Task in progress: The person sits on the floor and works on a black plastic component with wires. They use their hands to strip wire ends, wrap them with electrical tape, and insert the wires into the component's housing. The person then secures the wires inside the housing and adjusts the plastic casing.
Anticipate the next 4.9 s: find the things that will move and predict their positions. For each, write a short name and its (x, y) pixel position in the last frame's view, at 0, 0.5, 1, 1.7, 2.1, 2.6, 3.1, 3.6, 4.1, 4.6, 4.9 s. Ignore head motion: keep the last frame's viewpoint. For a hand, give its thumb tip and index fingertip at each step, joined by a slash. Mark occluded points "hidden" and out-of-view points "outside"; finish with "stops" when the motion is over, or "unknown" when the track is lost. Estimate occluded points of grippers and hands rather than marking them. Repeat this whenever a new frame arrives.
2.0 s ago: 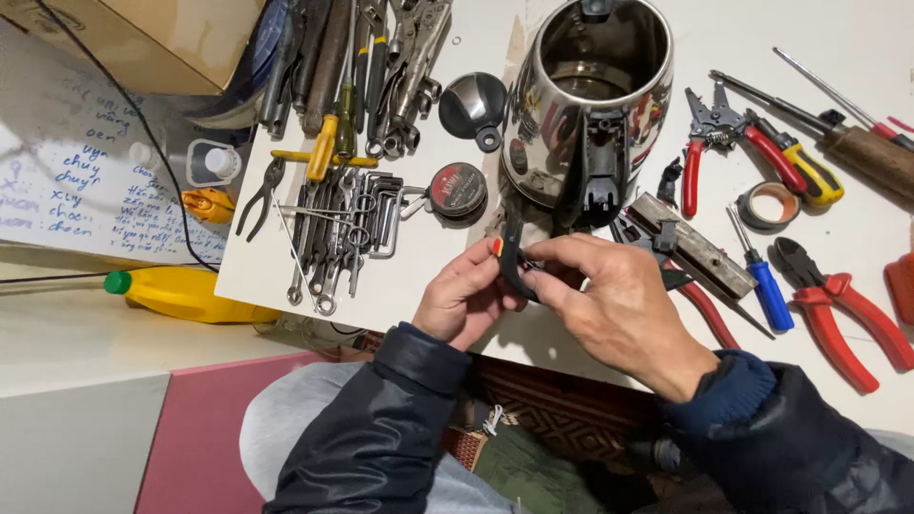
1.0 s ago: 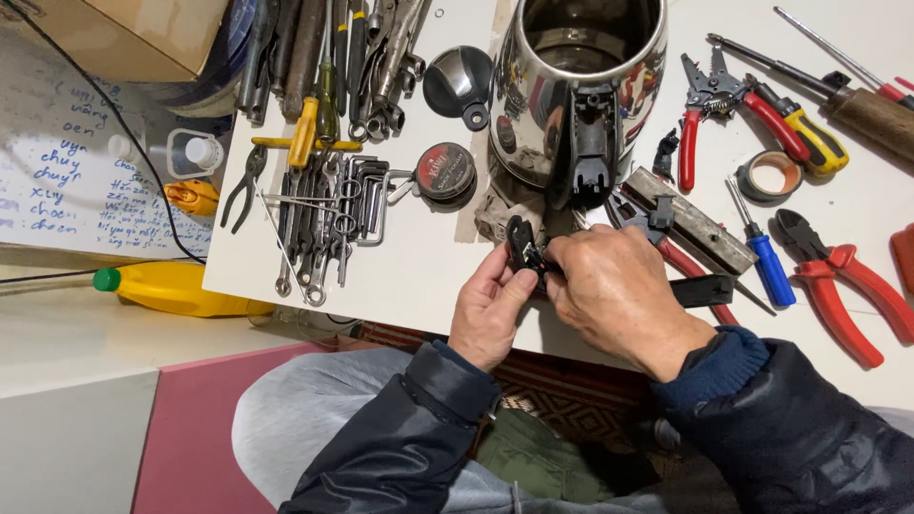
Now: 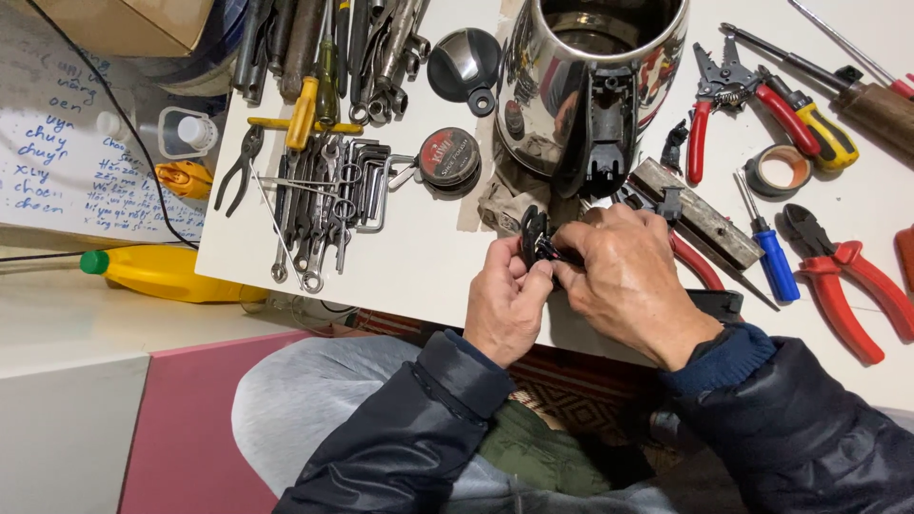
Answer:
black plastic kettle handle cover with wires: (541, 248) (544, 249) (547, 250) (549, 257) (565, 278) (568, 288) (573, 287) (579, 294) (575, 292) (555, 253) (553, 252)
left hand: (541, 268)/(533, 245) (546, 270)/(541, 250) (549, 271)/(539, 254) (553, 276)/(538, 250) (549, 267)/(538, 253) (544, 262)/(530, 254) (547, 259)/(533, 253) (547, 269)/(535, 255) (552, 269)/(540, 254) (560, 275)/(551, 262) (555, 273)/(548, 256)
right hand: (557, 266)/(555, 247) (561, 262)/(566, 262) (559, 265)/(569, 263) (563, 277)/(569, 264) (572, 257)/(562, 264) (557, 271)/(554, 262) (558, 267)/(552, 254) (566, 267)/(550, 256) (565, 265)/(556, 254) (560, 275)/(570, 248) (558, 267)/(574, 240)

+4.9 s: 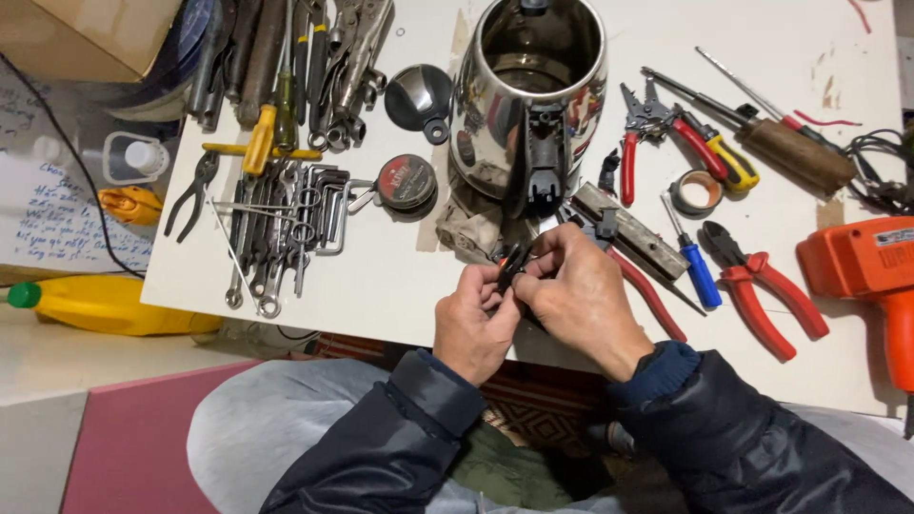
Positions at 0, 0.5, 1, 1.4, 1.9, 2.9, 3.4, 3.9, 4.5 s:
black plastic kettle handle cover with wires: (514, 271) (516, 270) (528, 316) (526, 320) (529, 318) (538, 328) stops
left hand: (517, 291)/(509, 276) (514, 290)/(508, 271) (505, 284)/(502, 262) (505, 288)/(506, 265) (507, 286)/(506, 266) (498, 279)/(502, 274) (503, 283)/(509, 281) (509, 285)/(512, 280) (517, 279)/(518, 277)
right hand: (518, 285)/(533, 259) (518, 287)/(532, 264) (516, 289)/(530, 262) (512, 287)/(531, 259) (514, 284)/(532, 257) (515, 308)/(517, 262) (521, 289)/(528, 253) (520, 288)/(533, 253) (527, 285)/(519, 242)

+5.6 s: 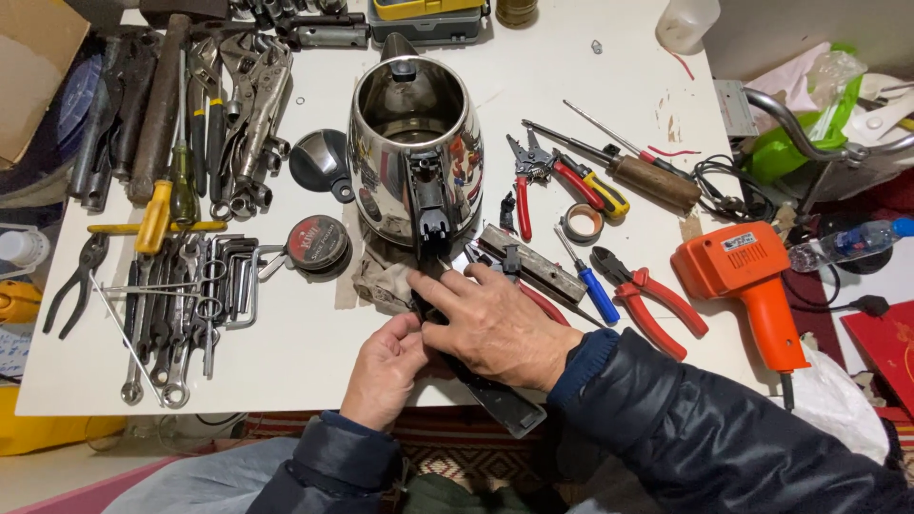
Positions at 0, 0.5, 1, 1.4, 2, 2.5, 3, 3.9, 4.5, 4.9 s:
right hand: (438, 336)/(436, 329) (449, 335)/(441, 330) (427, 329)/(430, 331) (424, 330)/(419, 326) (427, 337)/(429, 314) (431, 344)/(444, 321) (431, 340)/(441, 332) (432, 342)/(446, 331) (434, 340)/(447, 328) (442, 340)/(457, 322)

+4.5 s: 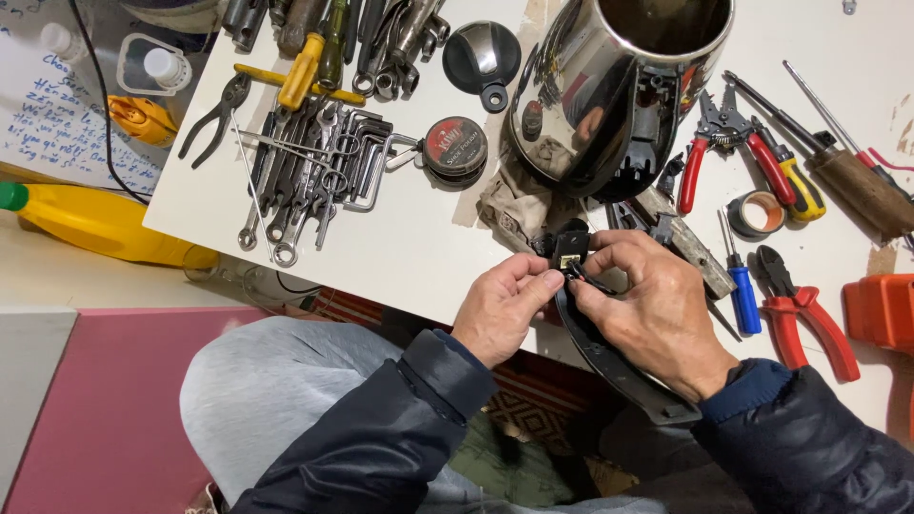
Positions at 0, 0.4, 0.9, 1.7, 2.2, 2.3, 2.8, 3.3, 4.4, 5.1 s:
black plastic kettle handle cover with wires: (594, 347) (592, 343) (592, 344) (573, 331) (573, 334) (572, 334) (576, 336) (572, 329) (551, 339) (562, 336)
small black kettle switch: (670, 174) (670, 174) (670, 174) (670, 174) (670, 174) (670, 174) (686, 169) (717, 193) (561, 241) (567, 243)
left hand: (558, 275)/(560, 277) (561, 276)/(560, 268) (562, 276)/(560, 260) (547, 272)/(542, 263) (547, 275)/(544, 263) (547, 277)/(546, 266) (548, 273)/(546, 265) (549, 274)/(546, 266) (537, 266)/(535, 245) (534, 263)/(529, 238)
right hand: (571, 285)/(590, 278) (576, 288)/(597, 274) (572, 279)/(591, 261) (641, 239)/(633, 228) (689, 176)/(692, 149) (685, 177)/(683, 143) (702, 173)/(705, 162) (735, 200)/(727, 188) (771, 243)/(762, 210) (770, 234)/(770, 230)

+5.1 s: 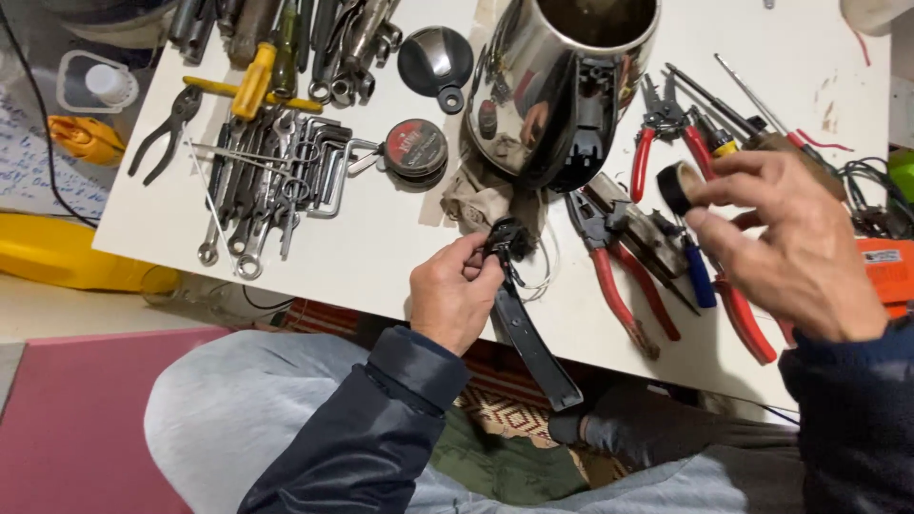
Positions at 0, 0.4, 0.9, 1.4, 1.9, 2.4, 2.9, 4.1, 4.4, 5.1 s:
black plastic kettle handle cover with wires: (524, 331) (530, 325) (525, 318) (525, 309) (533, 311) (535, 312) (537, 317) (520, 330) (524, 328) (517, 308)
roll of black electrical tape: (681, 187) (568, 313) (576, 301) (540, 298) (533, 291) (531, 289) (530, 292) (544, 285) (547, 282) (554, 267)
left hand: (492, 263)/(486, 239) (496, 269)/(494, 248) (497, 261)/(490, 243) (501, 260)/(492, 241) (494, 254)/(484, 232) (495, 264)/(479, 229) (504, 285)/(501, 271) (512, 282)/(507, 267) (511, 283)/(503, 269) (497, 270)/(493, 254)
right hand: (699, 217)/(700, 214) (599, 335)/(586, 336) (611, 312)/(597, 316) (550, 321)/(554, 322) (557, 297)/(555, 304) (555, 297)/(555, 303) (550, 303)/(547, 309) (579, 288)/(547, 284) (582, 281)/(550, 279) (587, 277)/(565, 271)

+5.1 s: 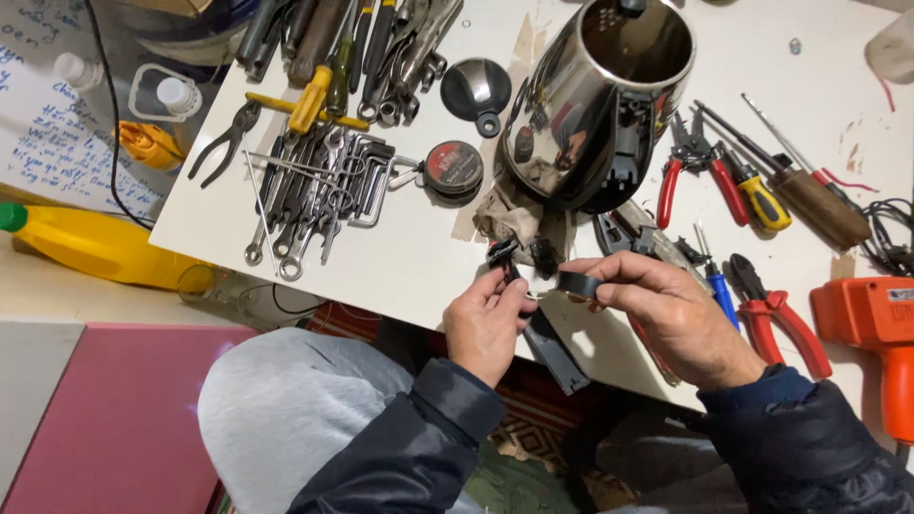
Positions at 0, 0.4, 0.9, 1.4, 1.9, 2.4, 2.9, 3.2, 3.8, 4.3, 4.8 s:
small black kettle switch: (544, 257) (544, 257) (544, 257) (544, 257) (544, 257) (544, 257) (543, 253) (548, 256) (579, 262) (608, 251) (688, 217)
roll of black electrical tape: (578, 286) (581, 285) (581, 286) (585, 288) (595, 304) stops
left hand: (520, 287)/(515, 272) (515, 292)/(518, 279) (514, 291)/(511, 278) (516, 288)/(503, 285) (518, 290)/(508, 288) stops
right hand: (610, 297)/(588, 290) (612, 300)/(594, 290) (616, 300)/(598, 295) (609, 302)/(599, 310) (612, 319)/(604, 320) (589, 306)/(599, 302) (546, 274)/(563, 256) (539, 272)/(561, 254) (593, 272)/(587, 272) (623, 258)/(606, 264) (687, 232)/(708, 227)

